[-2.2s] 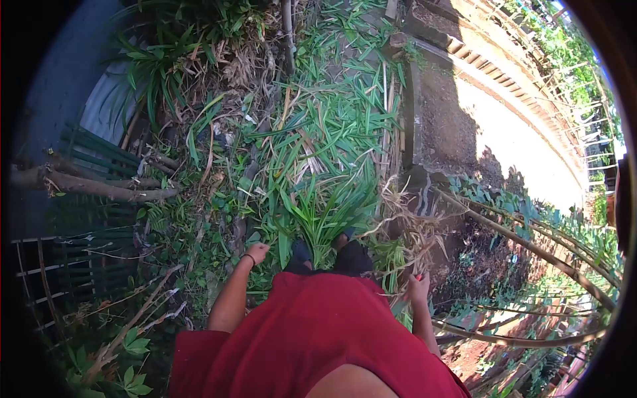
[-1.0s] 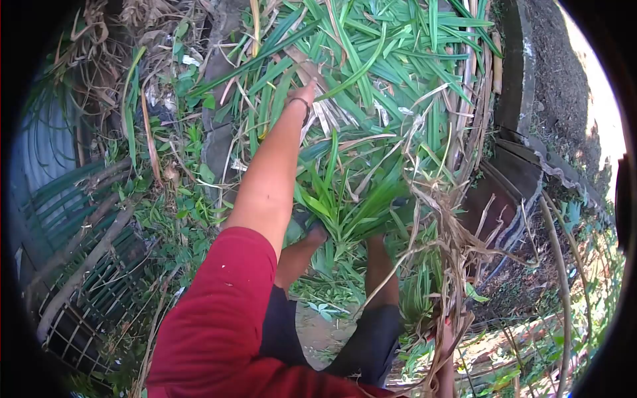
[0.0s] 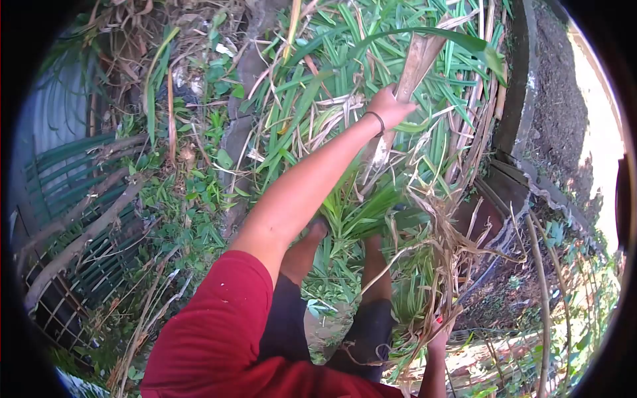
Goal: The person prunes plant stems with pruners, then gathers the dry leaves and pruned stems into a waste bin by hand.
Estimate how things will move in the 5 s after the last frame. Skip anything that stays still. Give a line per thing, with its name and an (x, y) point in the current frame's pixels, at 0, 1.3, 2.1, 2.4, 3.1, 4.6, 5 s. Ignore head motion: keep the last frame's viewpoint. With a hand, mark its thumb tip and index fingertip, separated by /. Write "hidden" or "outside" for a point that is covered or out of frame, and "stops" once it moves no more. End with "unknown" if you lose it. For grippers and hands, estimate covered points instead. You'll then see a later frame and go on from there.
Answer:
red-handled pruners: (440, 321) outside outside outside outside outside outside
bundle of dry stems with green leaves: (445, 249) (424, 382) (235, 386) outside (181, 372) outside outside
split bamboo slats: (406, 88) (223, 351) (243, 367) (238, 366) (272, 370) (361, 392) outside
left hand: (414, 104)/(405, 95) (235, 388)/(221, 371) (248, 382)/(245, 377) (246, 384)/(243, 377) (277, 383)/(279, 379) outside/(362, 397) outside
right hand: (433, 314)/(445, 306) outside outside outside outside outside/(229, 397) outside

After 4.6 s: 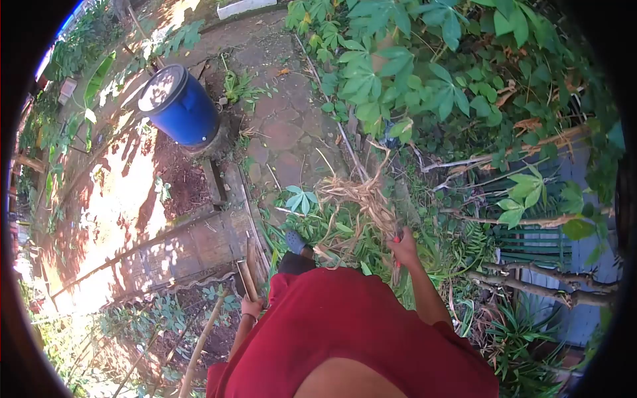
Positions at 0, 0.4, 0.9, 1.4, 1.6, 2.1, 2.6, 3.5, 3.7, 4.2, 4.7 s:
red-handled pruners: (398, 237) (357, 172) (324, 102) (296, 46) (287, 28) (274, 6) outside outside outside outside outside
bundle of dry stems with green leaves: (370, 204) (332, 144) (303, 84) (277, 38) (270, 21) (260, 5) outside outside outside outside outside
split bamboo slats: (250, 284) (214, 235) (204, 161) (203, 65) (202, 45) (199, 21) (205, 0) outside outside outside outside
left hand: (262, 300)/(253, 296) (225, 251)/(218, 248) (213, 179)/(206, 179) (206, 73)/(200, 73) (204, 52)/(200, 52) (202, 25)/(199, 26) (212, 1)/(210, 3) outside outside outside outside
right hand: (389, 242)/(399, 235) (347, 176)/(357, 168) (316, 106)/(322, 103) (290, 48)/(296, 44) (280, 31)/(286, 29) (269, 9)/(274, 7) outside outside outside outside outside

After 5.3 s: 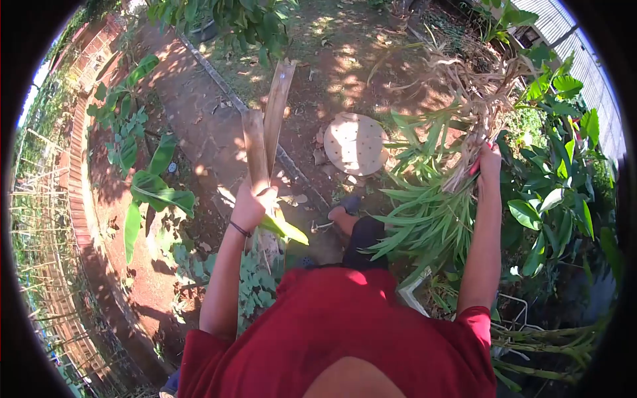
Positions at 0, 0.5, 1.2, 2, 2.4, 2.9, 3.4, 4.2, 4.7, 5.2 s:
red-handled pruners: (488, 147) (488, 111) (474, 66) (433, 10) outside outside outside outside outside outside
bundle of dry stems with green leaves: (480, 114) (478, 87) (471, 58) (431, 15) outside outside outside outside outside outside
split bamboo slats: (260, 154) (331, 46) (337, 5) outside outside outside outside outside outside outside
left hand: (277, 192)/(274, 185) (336, 64)/(330, 62) (335, 11)/(330, 13) outside outside outside outside outside outside outside
right hand: (480, 138)/(483, 141) (479, 106)/(483, 109) (469, 63)/(472, 66) (429, 10)/(434, 10) outside outside outside outside outside outside

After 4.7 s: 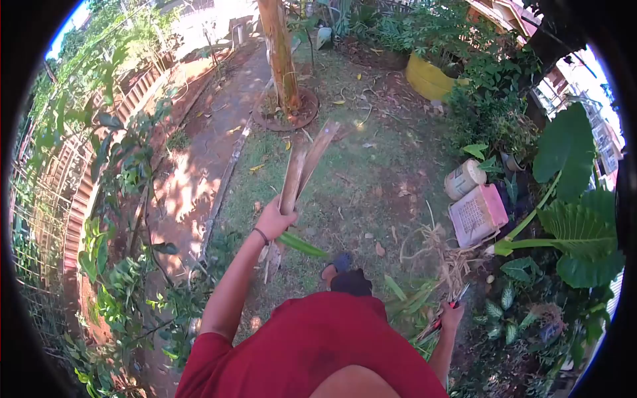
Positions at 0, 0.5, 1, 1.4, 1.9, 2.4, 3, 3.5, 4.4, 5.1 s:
red-handled pruners: (455, 303) (452, 150) (430, 76) (425, 60) (418, 29) outside outside outside outside (385, 4)
bundle of dry stems with green leaves: (448, 267) (427, 115) (412, 52) (412, 42) (404, 16) outside outside outside stops
split bamboo slats: (293, 184) (262, 149) (313, 81) (322, 58) (339, 56) (343, 39) (326, 21) (320, 7) (382, 17) (380, 30)
left hand: (296, 212)/(292, 203) (283, 123)/(280, 122) (322, 48)/(319, 49) (339, 27)/(337, 27) (353, 23)/(350, 24) (350, 8)/(348, 10) outside outside outside (365, 5)/(365, 5)
right hand: (446, 304)/(452, 303) (444, 150)/(450, 148) (423, 77)/(430, 78) (420, 61)/(425, 60) (414, 30)/(417, 29) outside outside outside outside (386, 3)/(387, 5)

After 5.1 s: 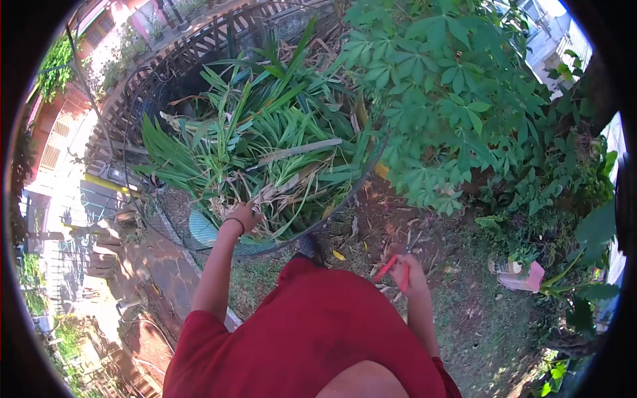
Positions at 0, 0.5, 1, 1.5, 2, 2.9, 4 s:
red-handled pruners: (397, 265) (402, 322) (417, 335) (405, 356) (395, 372) (398, 394) outside
left hand: (260, 216)/(251, 202) (327, 243)/(311, 228) (427, 282)/(425, 272) (445, 308)/(442, 300) (429, 287)/(427, 282) (469, 324)/(468, 322) (503, 365)/(501, 364)
right hand: (400, 257)/(393, 246) (404, 320)/(396, 311) (414, 332)/(412, 332) (378, 357)/(372, 358) (398, 369)/(391, 369) (400, 391)/(394, 391) outside

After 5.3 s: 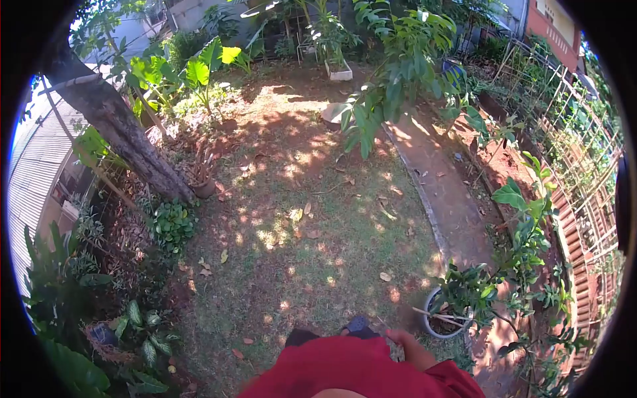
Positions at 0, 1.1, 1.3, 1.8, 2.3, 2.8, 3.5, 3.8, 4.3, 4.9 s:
red-handled pruners: (386, 329) hidden hidden (305, 99) (326, 98) (335, 81) (352, 71) (368, 72) (400, 68) (395, 59)
left hand: (279, 362)/(278, 362) (254, 175)/(254, 179) (252, 181)/(252, 183) (259, 153)/(260, 157) (258, 99)/(258, 102) (289, 84)/(289, 87) (304, 67)/(303, 69) (319, 65)/(319, 67) (346, 73)/(344, 75) (357, 60)/(357, 61)
right hand: (384, 333)/(389, 339) (345, 204)/(346, 212) (330, 157)/(335, 164) (302, 100)/(306, 101) (322, 98)/(323, 102) (332, 80)/(333, 83) (349, 71)/(350, 73) (366, 71)/(366, 74) (397, 68)/(399, 69) (392, 77)/(395, 81)

